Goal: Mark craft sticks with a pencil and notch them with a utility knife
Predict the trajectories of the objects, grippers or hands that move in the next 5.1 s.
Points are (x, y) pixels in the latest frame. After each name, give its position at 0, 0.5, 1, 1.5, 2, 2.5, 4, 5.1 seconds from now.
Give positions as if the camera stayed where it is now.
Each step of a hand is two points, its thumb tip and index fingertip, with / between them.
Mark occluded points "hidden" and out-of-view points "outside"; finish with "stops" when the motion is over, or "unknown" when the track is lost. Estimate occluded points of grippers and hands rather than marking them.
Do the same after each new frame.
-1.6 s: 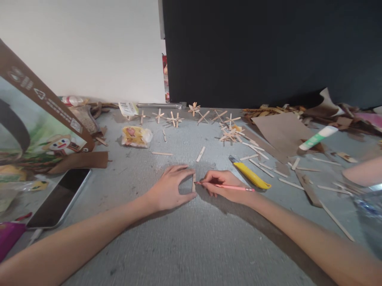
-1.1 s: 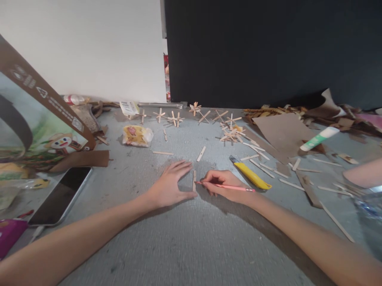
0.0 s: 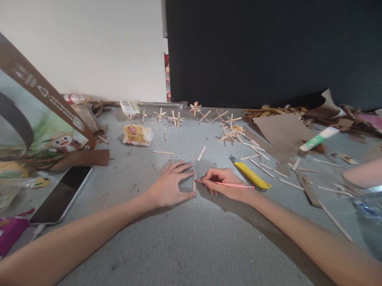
pink pencil: (226, 184) (225, 184) (225, 185) (226, 185) (225, 185) (224, 185) (225, 185) (230, 161)
left hand: (197, 195)/(197, 174) (197, 195)/(197, 174) (197, 195)/(197, 174) (196, 195)/(196, 174) (196, 195)/(196, 173) (195, 195)/(196, 173) (196, 194)/(196, 174) (183, 184)/(195, 182)
right hand: (201, 184)/(207, 188) (201, 184)/(207, 188) (201, 185)/(207, 189) (201, 186)/(207, 189) (201, 184)/(207, 188) (201, 185)/(207, 188) (201, 184)/(207, 188) (210, 168)/(209, 171)

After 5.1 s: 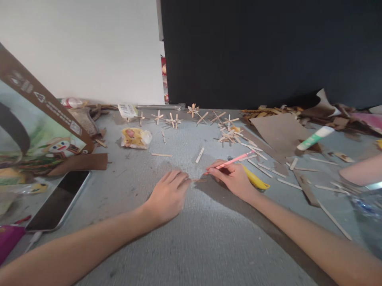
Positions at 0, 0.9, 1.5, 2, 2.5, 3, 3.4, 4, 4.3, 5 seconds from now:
pink pencil: (228, 163) (223, 171) (223, 170) (223, 169) (222, 171) stops
left hand: (182, 187)/(194, 184) (182, 197)/(197, 193) (183, 197)/(195, 194) (182, 197)/(194, 194) (184, 197)/(195, 195) (182, 199)/(193, 195) (183, 199)/(193, 196) stops
right hand: (209, 170)/(207, 173) (204, 178)/(209, 182) stops

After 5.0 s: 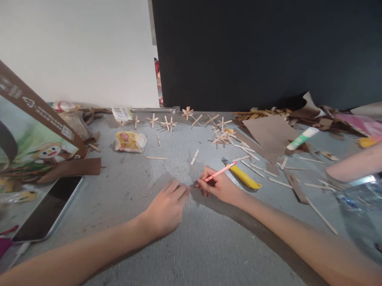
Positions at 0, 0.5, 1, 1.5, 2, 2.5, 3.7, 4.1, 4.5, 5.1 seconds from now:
pink pencil: (215, 175) (218, 173) (218, 175) (215, 176) (215, 177) (216, 178) (224, 172) (245, 204) (246, 244) (251, 261)
yellow utility knife: (242, 175) (242, 175) (242, 175) (242, 175) (242, 175) (242, 175) (242, 175) (242, 175) (237, 171) (231, 166)
left hand: (179, 200)/(190, 197) (178, 199)/(190, 197) (178, 199)/(190, 195) (179, 200)/(190, 196) (178, 200)/(192, 194) (178, 200)/(191, 195) (178, 200)/(191, 195) (180, 200)/(190, 195) (186, 192)/(188, 198) (181, 183)/(184, 188)
right hand: (198, 182)/(205, 185) (197, 183)/(204, 185) (198, 183)/(205, 186) (199, 183)/(206, 187) (199, 184)/(205, 188) (198, 184)/(205, 189) (204, 175)/(209, 180) (208, 174)/(211, 178) (218, 177)/(206, 176) (230, 168)/(230, 163)

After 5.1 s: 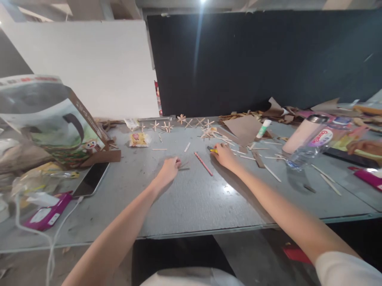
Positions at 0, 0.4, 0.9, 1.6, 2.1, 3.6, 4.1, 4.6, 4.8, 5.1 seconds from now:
yellow utility knife: (214, 151) (213, 151) (214, 142) (202, 166) stops
short wooden craft stick: (184, 168) (185, 163) (181, 161) (189, 170) (192, 173) stops
left hand: (178, 163)/(180, 167) (184, 167)/(181, 170) (177, 163)/(180, 168) (187, 168)/(184, 174) (190, 167)/(186, 161) stops
right hand: (213, 152)/(213, 150) (213, 153)/(213, 152) (215, 143)/(212, 144) (199, 167)/(199, 170) (201, 168)/(209, 174) (200, 170)/(204, 173) stops

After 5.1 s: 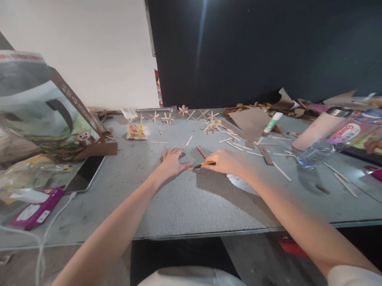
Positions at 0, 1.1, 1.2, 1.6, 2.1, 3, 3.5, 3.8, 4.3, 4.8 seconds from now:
yellow utility knife: (205, 164) (194, 165) (194, 166) (193, 166) (188, 155) (186, 153) (190, 155) stops
short wooden craft stick: (193, 168) (190, 168) (190, 168) (186, 168) (177, 155) (176, 145) (178, 146) (180, 149) (181, 146) (181, 145)
left hand: (190, 165)/(186, 155) (189, 164)/(186, 157) (189, 162)/(186, 157) (176, 154)/(180, 153) (163, 149)/(167, 143) (179, 153)/(179, 142) (180, 157)/(184, 146) (180, 162)/(185, 151) (180, 160)/(185, 147) (177, 161)/(184, 147)
right hand: (202, 166)/(207, 169) (195, 168)/(199, 167) (195, 168)/(199, 166) (197, 169)/(202, 168) (188, 159)/(197, 162) (188, 155)/(182, 154) (191, 157)/(186, 161) (194, 158)/(192, 166) (193, 158)/(188, 163) (191, 160)/(186, 164)

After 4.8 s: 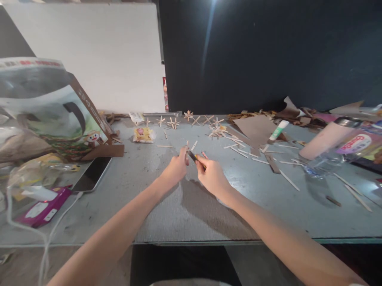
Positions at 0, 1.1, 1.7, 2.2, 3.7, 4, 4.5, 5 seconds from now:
short wooden craft stick: (187, 149) (184, 150) (184, 147) (188, 147) (181, 146) (180, 146) stops
left hand: (183, 165)/(190, 151) (183, 154)/(184, 143) (180, 146)/(184, 139) (187, 148)/(193, 144) (185, 155)/(183, 143) (184, 155)/(181, 142) (183, 154)/(177, 141) (184, 154)/(181, 143)
right hand: (197, 164)/(191, 168) (193, 163)/(185, 156) (195, 159)/(189, 158) (197, 157)/(190, 163) (195, 162)/(188, 154) (195, 160)/(196, 156) (191, 162)/(189, 157) (193, 159)/(197, 167)

